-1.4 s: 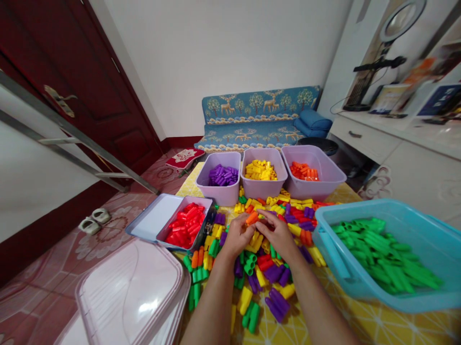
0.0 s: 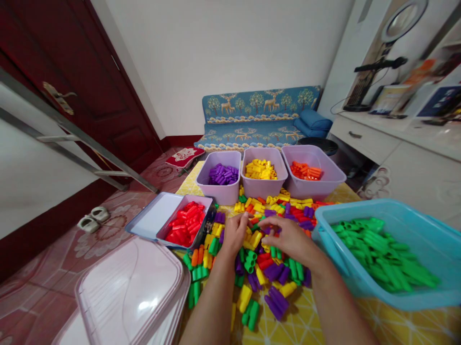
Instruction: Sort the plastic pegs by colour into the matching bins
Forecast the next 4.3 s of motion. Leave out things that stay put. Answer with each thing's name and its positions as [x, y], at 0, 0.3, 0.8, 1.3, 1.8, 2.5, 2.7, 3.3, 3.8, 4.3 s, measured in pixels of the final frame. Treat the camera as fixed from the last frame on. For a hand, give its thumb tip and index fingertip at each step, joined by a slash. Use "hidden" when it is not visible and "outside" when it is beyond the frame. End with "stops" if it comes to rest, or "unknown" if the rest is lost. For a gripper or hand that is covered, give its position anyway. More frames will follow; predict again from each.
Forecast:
yellow peg: [255, 239] [252, 233] [264, 238] [261, 199] hidden hidden hidden hidden hidden hidden
left hand: [248, 213]/[254, 220] [244, 212]/[252, 216] [249, 219]/[253, 215] [251, 224]/[252, 216] [250, 219]/[251, 228] [262, 226]/[260, 228] [257, 221]/[258, 233] [241, 222]/[245, 209] [248, 225]/[245, 206] [249, 214]/[253, 217]
right hand: [265, 237]/[258, 227] [258, 236]/[251, 231] [267, 242]/[262, 240] [268, 210]/[263, 201] [271, 236]/[265, 222] [265, 217]/[267, 212] [269, 214]/[269, 209] [255, 214]/[254, 210] [259, 216]/[252, 203] [267, 223]/[268, 215]

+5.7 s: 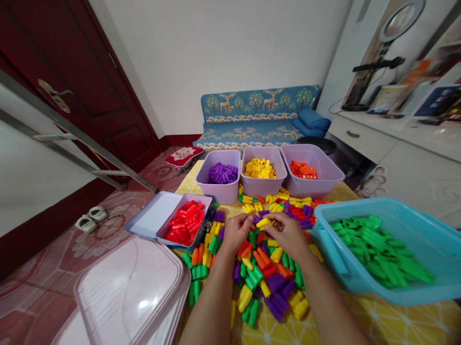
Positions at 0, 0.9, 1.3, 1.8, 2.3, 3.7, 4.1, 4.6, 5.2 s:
green peg: [252, 238] [256, 236] [351, 208] hidden hidden hidden hidden hidden hidden
bunch of yellow pegs: hidden hidden hidden hidden [252, 217] [252, 220] [256, 230] [269, 189] hidden
left hand: [252, 217]/[257, 225] [247, 213]/[254, 216] [248, 213]/[254, 217] [250, 226]/[248, 205] [252, 227]/[253, 206] [249, 214]/[249, 211] [249, 213]/[250, 213] [243, 210]/[246, 213] [247, 245]/[251, 230]
right hand: [268, 227]/[263, 220] [257, 241]/[252, 231] [352, 212]/[340, 197] [268, 208]/[261, 197] [257, 221]/[249, 210] [257, 220]/[256, 212] [262, 230]/[256, 221] [274, 213]/[273, 205] [274, 230]/[264, 212]

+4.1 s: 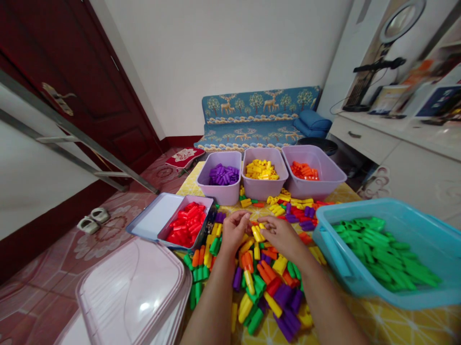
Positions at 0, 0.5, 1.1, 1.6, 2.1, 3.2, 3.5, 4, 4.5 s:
bunch of yellow pegs: [257, 232] [271, 190] hidden hidden hidden hidden hidden hidden hidden
bunch of yellow pegs: hidden hidden hidden [266, 226] [273, 221] [276, 215] [272, 219] hidden hidden
left hand: [250, 215]/[251, 215] [244, 211]/[247, 214] [248, 247]/[253, 232] [253, 221]/[252, 224] [246, 219]/[248, 214] [256, 230]/[264, 217] [256, 231]/[262, 223] [242, 221]/[247, 213] [256, 226]/[258, 216]
right hand: [264, 231]/[257, 222] [275, 214]/[274, 207] [275, 231]/[265, 213] [270, 231]/[266, 220] [276, 222]/[273, 216] [277, 216]/[276, 210] [274, 219]/[272, 214] [269, 226]/[258, 217] [262, 224]/[258, 216]

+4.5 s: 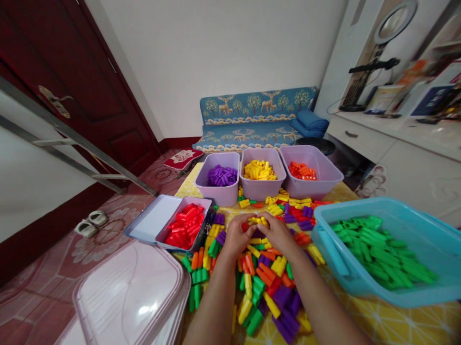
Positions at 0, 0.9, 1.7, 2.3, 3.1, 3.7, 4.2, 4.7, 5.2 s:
red peg: hidden [279, 224] [250, 227] [252, 226] hidden hidden hidden hidden hidden
bunch of purple pegs: hidden hidden hidden hidden hidden [220, 215] [237, 226] [241, 231] [240, 232]
left hand: [254, 227]/[256, 217] [247, 223]/[249, 231] [258, 231]/[262, 219] [261, 232]/[262, 227] [233, 223]/[231, 216] [248, 241]/[259, 231] [233, 224]/[231, 214] [244, 234]/[244, 221] [242, 240]/[246, 231]
right hand: [260, 225]/[256, 217] [279, 226]/[274, 216] [268, 219]/[263, 217] [260, 224]/[257, 221] [269, 221]/[268, 216] [269, 237]/[258, 225] [267, 236]/[260, 227] [267, 236]/[260, 228] [265, 236]/[258, 224]

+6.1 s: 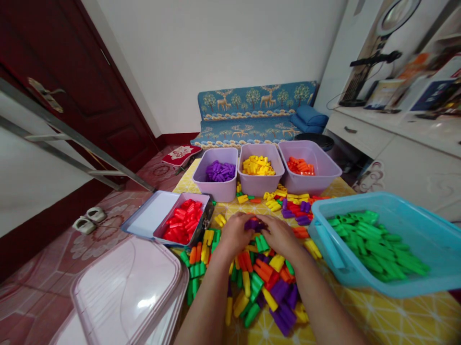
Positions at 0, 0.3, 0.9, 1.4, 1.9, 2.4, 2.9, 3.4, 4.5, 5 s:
bunch of purple pegs: [253, 224] [255, 223] [260, 219] [220, 172] hidden hidden hidden hidden hidden hidden
pile of mixed pegs: [260, 267] [260, 267] [260, 267] [260, 267] [270, 270] [263, 255] [261, 257] [253, 262] [254, 260] [256, 259]
left hand: [250, 229]/[256, 216] [250, 222]/[254, 215] [246, 219]/[250, 214] [249, 225]/[253, 220] [248, 225]/[251, 220] [248, 222]/[251, 219] [251, 221]/[256, 217] [195, 267]/[190, 254] [226, 256]/[220, 237] [235, 250]/[230, 233]
right hand: [264, 230]/[254, 216] [261, 231]/[256, 217] [260, 216]/[259, 213] [240, 185]/[242, 171] [290, 310]/[303, 270] [269, 239]/[274, 221] stops

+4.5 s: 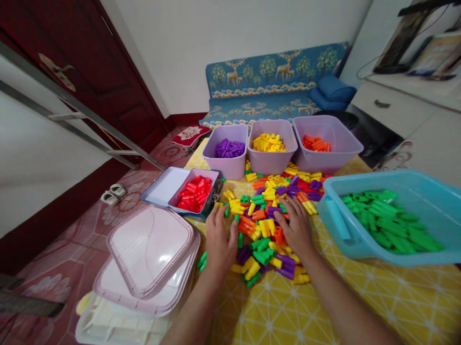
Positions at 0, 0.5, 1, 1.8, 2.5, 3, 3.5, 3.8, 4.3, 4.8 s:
pile of mixed pegs: [261, 230] [262, 229] [261, 229] [268, 222] [270, 218] [265, 212] [262, 202] [265, 202] [271, 206] [271, 206]
purple peg: hidden hidden hidden hidden hidden hidden hidden hidden [285, 196] [253, 169]
left hand: [234, 224]/[229, 208] [242, 220]/[238, 206] [237, 288]/[226, 253] [278, 255]/[256, 217] [253, 199]/[248, 189] [250, 197]/[246, 187] [262, 205]/[253, 186] [261, 202]/[255, 189] [264, 206]/[261, 193] [263, 208]/[266, 200]
right hand: [277, 213]/[280, 198] [277, 212]/[280, 199] [278, 213]/[279, 200] [282, 211]/[282, 199] [295, 213]/[295, 196] [270, 241]/[277, 212] [268, 205]/[265, 193] [274, 205]/[271, 194] [286, 197]/[286, 191] [253, 171]/[251, 165]

